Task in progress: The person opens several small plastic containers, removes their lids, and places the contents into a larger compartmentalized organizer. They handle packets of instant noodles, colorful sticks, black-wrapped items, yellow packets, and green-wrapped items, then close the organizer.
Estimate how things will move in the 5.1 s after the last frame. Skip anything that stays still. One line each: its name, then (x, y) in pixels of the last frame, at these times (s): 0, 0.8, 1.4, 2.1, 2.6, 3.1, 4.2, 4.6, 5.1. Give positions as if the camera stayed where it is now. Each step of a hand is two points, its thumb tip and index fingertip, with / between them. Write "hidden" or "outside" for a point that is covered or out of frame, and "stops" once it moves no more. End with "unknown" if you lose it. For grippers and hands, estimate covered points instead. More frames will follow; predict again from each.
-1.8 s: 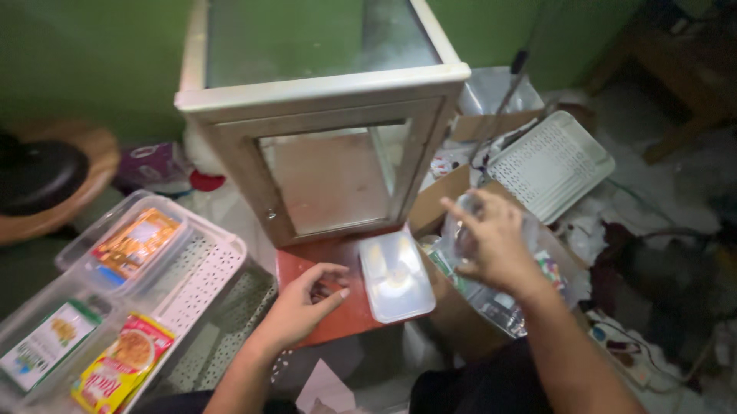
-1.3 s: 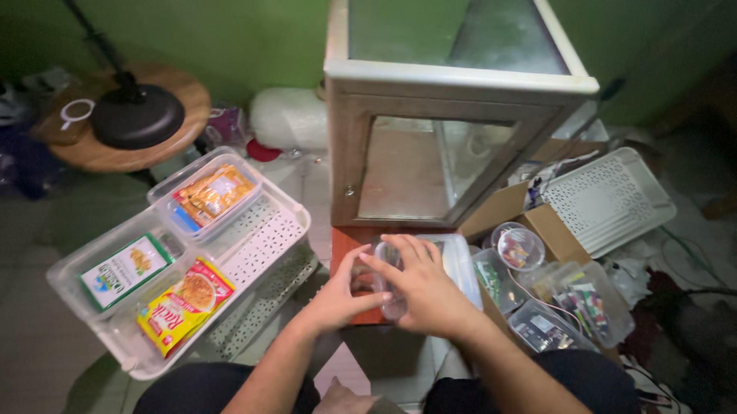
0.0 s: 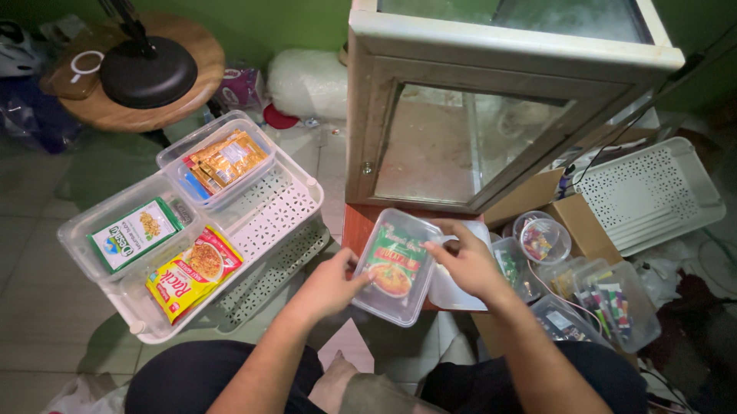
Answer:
clear container with green noodle packet: (396, 267) (381, 277) (377, 280) (375, 288) (366, 283) (358, 277) (371, 262) stops
clear lid of the noodle packet container: (396, 266) (385, 277) (383, 280) (385, 286) (381, 278) (376, 270) (445, 240) (428, 252) (433, 249)
left hand: (373, 276)/(356, 267) (368, 274)/(350, 250) (379, 259)/(353, 222) (367, 251)/(357, 239) (345, 249)/(344, 247) (336, 244)/(337, 243) (338, 229)/(331, 228) (390, 255)/(394, 247) (399, 261)/(396, 240)
right hand: (428, 248)/(432, 225) (402, 256)/(409, 226) (399, 256)/(408, 222) (393, 253)/(389, 220) (348, 247)/(340, 228) (356, 245)/(337, 229) (500, 271)/(499, 259) (478, 312)/(472, 316) (478, 258)/(479, 244)

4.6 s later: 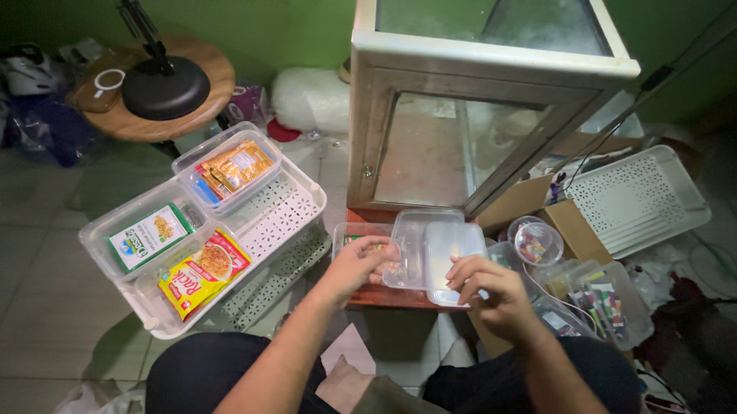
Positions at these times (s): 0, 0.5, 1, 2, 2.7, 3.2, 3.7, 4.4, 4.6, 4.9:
clear container with green noodle packet: (363, 251) (363, 251) (363, 251) (382, 255) (377, 255) (372, 254) (323, 246) (203, 264) (204, 269) (209, 269)
clear lid of the noodle packet container: (424, 248) (429, 247) (469, 252) (458, 264) stops
left hand: (388, 251)/(392, 245) (396, 257)/(394, 238) (393, 246)/(394, 236) (353, 240)/(346, 224) (355, 246)/(337, 224) (349, 246)/(335, 222) (268, 248)/(266, 227) (126, 302)/(110, 286) (128, 305)/(115, 292) (135, 305)/(122, 294)
right hand: (471, 301)/(464, 302) (471, 253)/(472, 240) (501, 257)/(506, 248) (482, 259)/(490, 248) (434, 262)/(429, 244) (444, 254)/(434, 238) (402, 236)/(389, 221) (245, 227)/(236, 217) (236, 231)/(230, 220) (232, 236)/(229, 226)

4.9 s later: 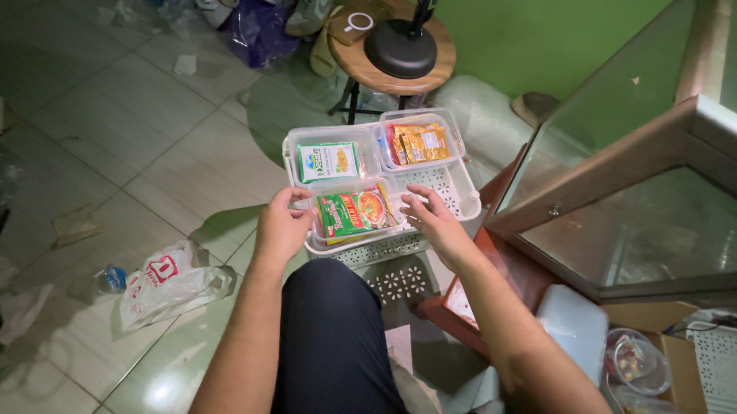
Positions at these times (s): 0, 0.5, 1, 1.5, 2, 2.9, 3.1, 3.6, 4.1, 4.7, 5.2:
clear container with green noodle packet: (354, 212) (350, 210) (336, 207) stops
clear container with colorful sticks: outside outside outside outside outside outside outside outside (564, 342) (568, 310) (557, 314)
clear lid of the colorful sticks container: outside outside outside outside outside outside outside outside (561, 339) (565, 309) (555, 313)
left hand: (315, 210)/(309, 197) (320, 205)/(310, 193) (452, 202)/(447, 186) (592, 281)/(592, 270) (569, 289)/(567, 279) (564, 290)/(561, 280) (560, 290)/(558, 281) (550, 301)/(548, 294) (528, 272)/(534, 307) (531, 280)/(536, 269) (538, 286)/(539, 277)
right hand: (417, 199)/(408, 188) (420, 209)/(414, 195) (511, 249)/(507, 229) (675, 317)/(675, 299) (731, 398)/outside outside outside (654, 402)/(696, 321) (539, 383)/(515, 319) (581, 327)/(623, 275) (593, 303)/(575, 292)

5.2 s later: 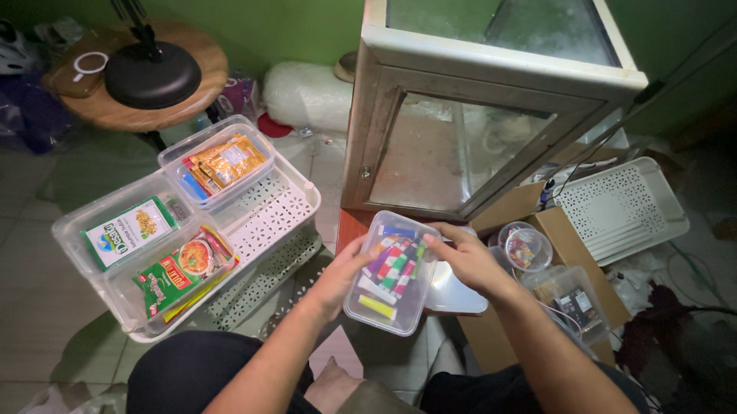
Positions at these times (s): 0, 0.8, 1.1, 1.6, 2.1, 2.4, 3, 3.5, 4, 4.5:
clear container with colorful sticks: (391, 273) (374, 277) (372, 278) (373, 275) (372, 288) (373, 298) (374, 303) (359, 274) (369, 261) (370, 262)
clear lid of the colorful sticks container: (391, 271) (374, 276) (373, 277) (374, 274) (373, 287) (373, 297) (375, 302) (380, 287) (435, 267) (443, 249)
left hand: (376, 252)/(383, 239) (360, 261)/(353, 249) (367, 266)/(338, 246) (372, 273)/(338, 242) (341, 243)/(334, 234) (344, 257)/(345, 256) (342, 267)/(342, 266) (331, 250)/(325, 248) (327, 244)/(322, 244) (377, 243)/(389, 255)
right hand: (427, 240)/(417, 235) (386, 250)/(389, 233) (380, 251)/(386, 230) (382, 247)/(390, 216) (378, 250)/(373, 228) (369, 256)/(363, 238) (368, 262)/(357, 249) (398, 262)/(375, 237) (458, 247)/(452, 233) (485, 286)/(485, 278)

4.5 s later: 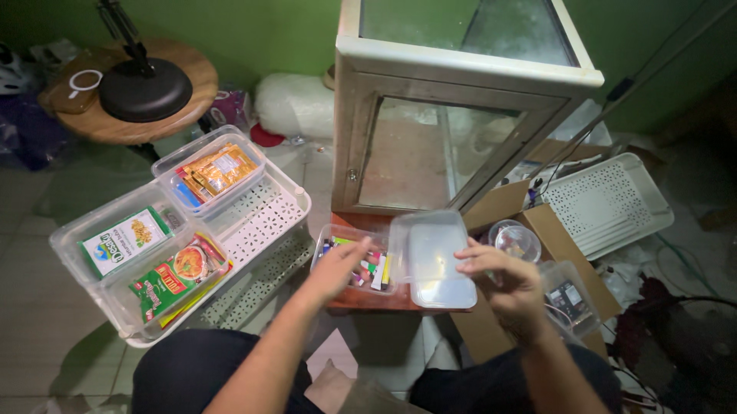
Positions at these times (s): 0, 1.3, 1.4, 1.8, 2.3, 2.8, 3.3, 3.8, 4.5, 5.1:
clear container with colorful sticks: (357, 262) (357, 262) (357, 262) (357, 262) (363, 263) (360, 261) (350, 257) (297, 232) (258, 203) (262, 214)
clear lid of the colorful sticks container: (428, 246) (446, 268) stops
left hand: (367, 243)/(379, 255) (388, 261)/(391, 252) (387, 260)/(391, 252) (372, 245)/(374, 237) (340, 242)/(331, 221) (339, 255)/(327, 233) (320, 253)/(307, 229) (250, 236)/(237, 221) (236, 240)/(221, 224) (297, 288)/(292, 282)
right hand: (469, 279)/(467, 271) (477, 269)/(480, 262) (477, 269)/(481, 262) (472, 271)/(480, 263) (451, 269)/(455, 254) (411, 281)/(412, 256) (417, 274)/(413, 247) (350, 258)/(350, 218) (296, 186)/(289, 162) (291, 196)/(286, 182)

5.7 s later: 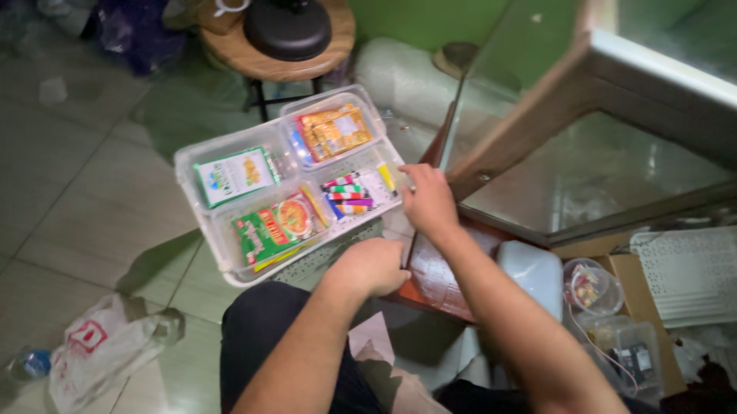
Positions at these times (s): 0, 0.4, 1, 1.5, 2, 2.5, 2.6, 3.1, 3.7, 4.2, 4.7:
clear lidded container with black packets: (630, 359) (630, 359) (637, 360) (643, 360) (637, 354) (659, 342) (673, 340) (679, 297) (468, 286) (444, 283) (442, 283)
left hand: (405, 278)/(393, 266) (413, 279)/(400, 264) (454, 292)/(436, 276) (464, 290)/(446, 277) (466, 289)/(446, 276) (464, 290)/(445, 273) (460, 289)/(442, 270) (459, 286)/(447, 270) (409, 243)/(404, 234) (399, 249)/(396, 233) (409, 272)/(395, 254)
right hand: (402, 189)/(402, 169) (442, 239)/(435, 221) (675, 277)/(678, 263) (634, 346)/(675, 323) (628, 359)/(673, 327) (641, 348)/(703, 318) (649, 344)/(714, 312) (647, 326)/(714, 263) (477, 336)/(439, 271) (445, 328)/(405, 279) (470, 266)/(476, 236)

